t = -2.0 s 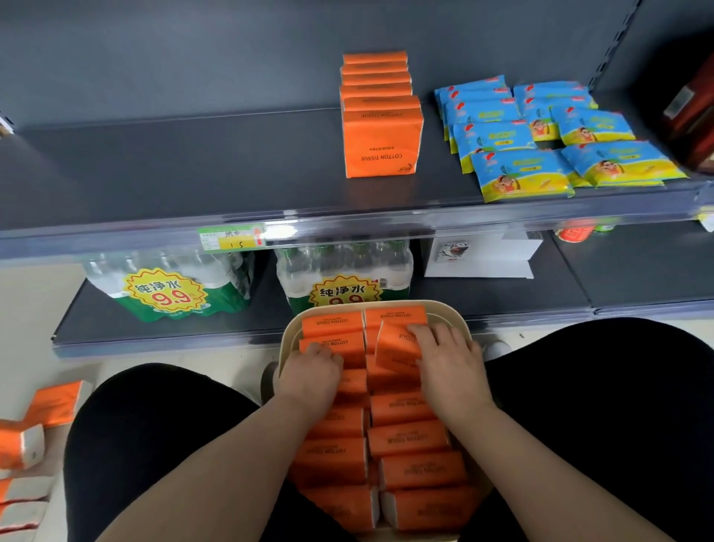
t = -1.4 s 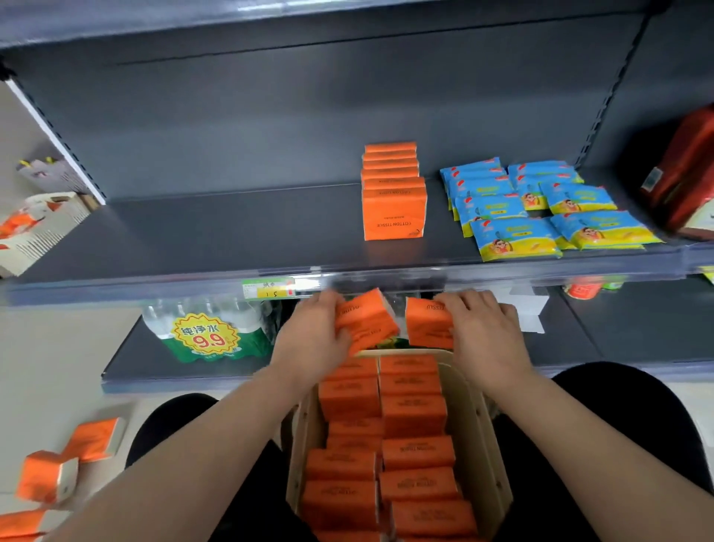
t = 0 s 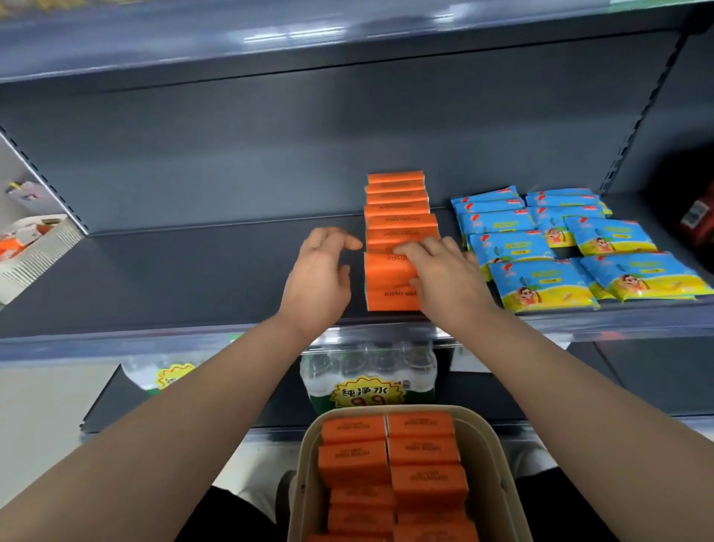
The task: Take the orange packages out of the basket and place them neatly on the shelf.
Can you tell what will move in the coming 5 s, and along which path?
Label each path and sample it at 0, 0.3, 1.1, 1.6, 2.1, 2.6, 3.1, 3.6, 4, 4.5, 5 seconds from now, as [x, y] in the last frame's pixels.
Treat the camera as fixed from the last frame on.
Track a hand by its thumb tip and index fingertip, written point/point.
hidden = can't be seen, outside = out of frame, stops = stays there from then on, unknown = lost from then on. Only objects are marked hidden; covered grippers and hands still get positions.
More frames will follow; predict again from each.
orange tissue pack: [396, 280] [399, 290] [406, 292] stops
orange tissue pack: [353, 462] [353, 462] [353, 462] [358, 464] [358, 464] [364, 473] [323, 445] [291, 422] [255, 419] [232, 286] [308, 206]
orange tissue pack: [428, 485] [428, 485] [428, 485] [417, 492] [418, 451] [426, 443] [388, 420] [346, 393] [326, 398] [323, 279] [389, 195]
left hand: [338, 265]/[355, 243] [333, 300]/[352, 279] [331, 483]/[348, 459] [336, 488]/[352, 465] [337, 472]/[351, 446] [351, 467]/[357, 448] [306, 446]/[300, 436] [275, 431]/[276, 409] [233, 432]/[229, 416] [195, 290]/[197, 253] [286, 195]/[299, 181]
right hand: [419, 279]/[397, 244] [418, 289]/[400, 248] [440, 466]/[417, 434] [430, 492]/[418, 463] [438, 481]/[428, 443] [453, 480]/[436, 436] [408, 439]/[398, 405] [359, 396]/[355, 364] [340, 412]/[335, 371] [344, 297]/[338, 250] [412, 190]/[402, 162]

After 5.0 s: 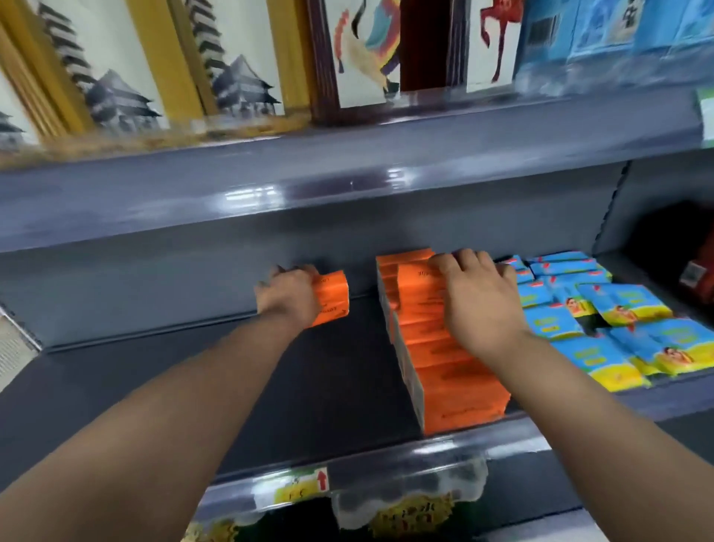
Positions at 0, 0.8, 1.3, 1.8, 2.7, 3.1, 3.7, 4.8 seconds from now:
orange tissue pack: [324, 298] [346, 281] [347, 273] [349, 265] stops
orange tissue pack: [427, 291] [397, 270] [346, 289] [357, 296] [355, 282] stops
left hand: [305, 294]/[315, 275] [310, 282]/[319, 251] [285, 301]/[295, 275] [310, 312]/[319, 288] outside outside outside outside
right hand: [457, 287]/[439, 257] [415, 265]/[394, 230] [354, 273]/[339, 256] [371, 280]/[356, 259] outside outside outside outside

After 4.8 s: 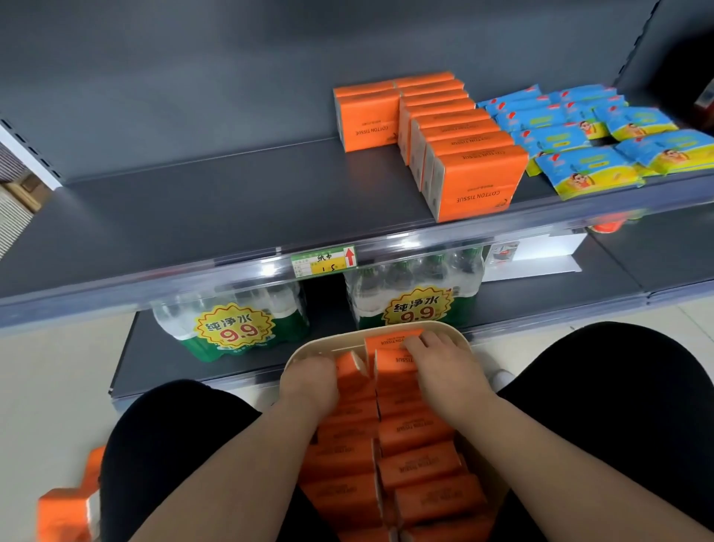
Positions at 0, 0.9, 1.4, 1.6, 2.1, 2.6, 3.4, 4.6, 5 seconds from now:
orange tissue pack: [348, 373] [341, 176] [365, 129] [376, 126] [380, 126] [377, 119] [373, 108] stops
orange tissue pack: [399, 367] [444, 139] [465, 97] [469, 95] [459, 98] [355, 123] [378, 147] [377, 133] [377, 133]
left hand: [327, 376]/[330, 366] [321, 178]/[314, 152] [346, 122]/[354, 99] [359, 121]/[367, 98] [370, 114]/[369, 91] [314, 106]/[311, 90] [366, 138]/[350, 126] [342, 374]/[350, 360] [328, 418]/[335, 409]
right hand: [419, 363]/[399, 336] [486, 147]/[469, 99] [505, 87]/[486, 45] [507, 86]/[486, 46] [491, 89]/[476, 45] [375, 97]/[353, 76] [430, 103]/[426, 92] [413, 370]/[399, 348] [417, 421]/[397, 403]

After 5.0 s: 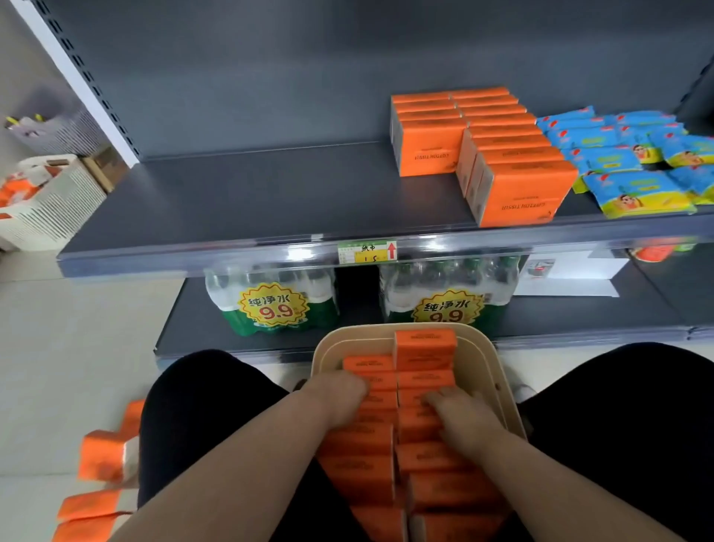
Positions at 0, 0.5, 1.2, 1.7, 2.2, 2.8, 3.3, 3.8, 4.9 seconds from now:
orange tissue pack: [357, 437] [368, 437] [391, 322] [428, 170] [442, 153] [445, 152] [440, 135] stops
orange tissue pack: [423, 421] [428, 393] [461, 325] [483, 268] [483, 258] [460, 262] [416, 175] [434, 172] [442, 163]
left hand: [355, 397]/[361, 391] [354, 424]/[354, 422] [372, 333]/[374, 306] [405, 165]/[411, 139] [411, 150]/[411, 124] [423, 155]/[410, 135] [367, 113]/[361, 107] [420, 163]/[401, 138] [390, 258]/[386, 227]
right hand: [437, 414]/[420, 396] [447, 398]/[430, 368] [477, 333]/[472, 299] [506, 269]/[488, 235] [500, 251]/[490, 218] [476, 253]/[465, 219] [437, 166]/[426, 130] [500, 135]/[494, 119] [461, 263]/[451, 239]

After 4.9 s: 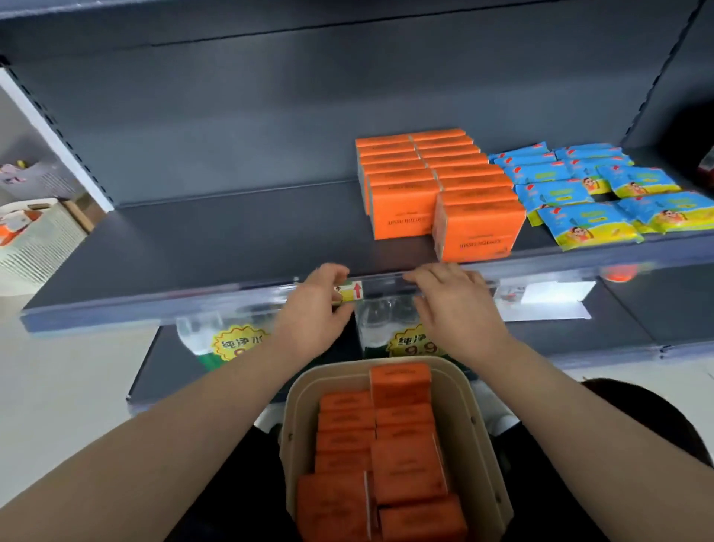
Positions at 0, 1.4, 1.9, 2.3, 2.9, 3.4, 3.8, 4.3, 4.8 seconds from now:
orange tissue pack: [334, 506] [333, 512] [340, 527] [342, 460] [394, 228] [401, 228] [409, 225] [416, 223] [412, 204]
orange tissue pack: [408, 468] [403, 473] [401, 472] [403, 413] [456, 317] [446, 323] [443, 318] [438, 295] [409, 237]
left hand: [352, 302]/[347, 271] [324, 490]/[332, 470] [335, 526]/[336, 491] [328, 457]/[337, 432] [373, 229]/[375, 196] [369, 231]/[366, 204] [393, 221]/[379, 194] [422, 215]/[408, 201] [381, 234]/[386, 209]
right hand: [420, 304]/[409, 280] [425, 470]/[405, 440] [421, 467]/[401, 437] [420, 418]/[403, 384] [482, 321]/[456, 285] [468, 318]/[448, 284] [464, 315]/[445, 281] [459, 295]/[444, 260] [463, 251]/[466, 200]

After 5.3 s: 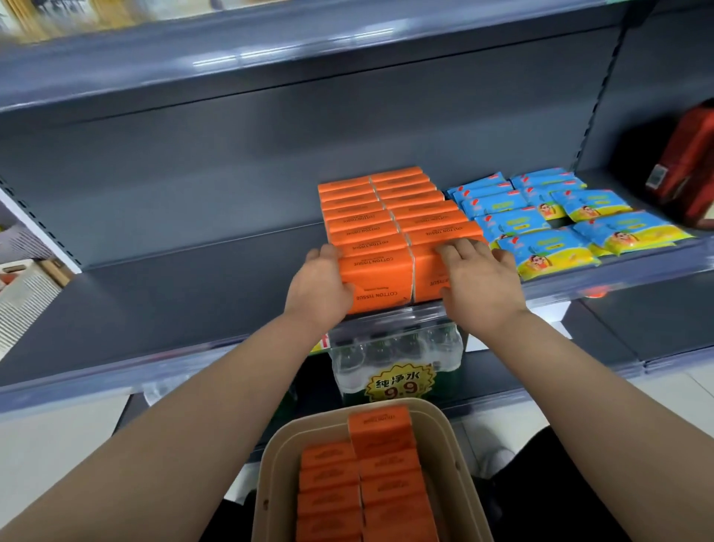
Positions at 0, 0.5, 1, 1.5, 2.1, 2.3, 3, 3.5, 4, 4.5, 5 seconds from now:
orange tissue pack: [380, 430] [380, 430] [380, 430] [380, 430] [380, 430] [381, 426] [343, 453] [303, 405] [259, 287] [274, 243] [299, 210]
orange tissue pack: outside outside outside outside [389, 471] [399, 463] [396, 441] [344, 397] [297, 236] [331, 182] [332, 170]
left hand: [347, 280]/[339, 247] [345, 288]/[329, 255] [311, 528]/[318, 514] [309, 529]/[319, 515] [334, 460]/[343, 436] [354, 444]/[361, 411] [352, 450]/[352, 440] [279, 416]/[276, 404] [223, 296]/[219, 272] [243, 246]/[247, 228] [271, 210]/[271, 190]
right hand: [450, 286]/[440, 247] [441, 302]/[426, 264] [397, 482]/[379, 465] [407, 540]/[399, 515] [414, 455]/[394, 428] [420, 456]/[402, 423] [417, 439]/[406, 412] [370, 392]/[369, 349] [347, 245]/[342, 201] [372, 185]/[353, 162] [374, 183]/[346, 157]

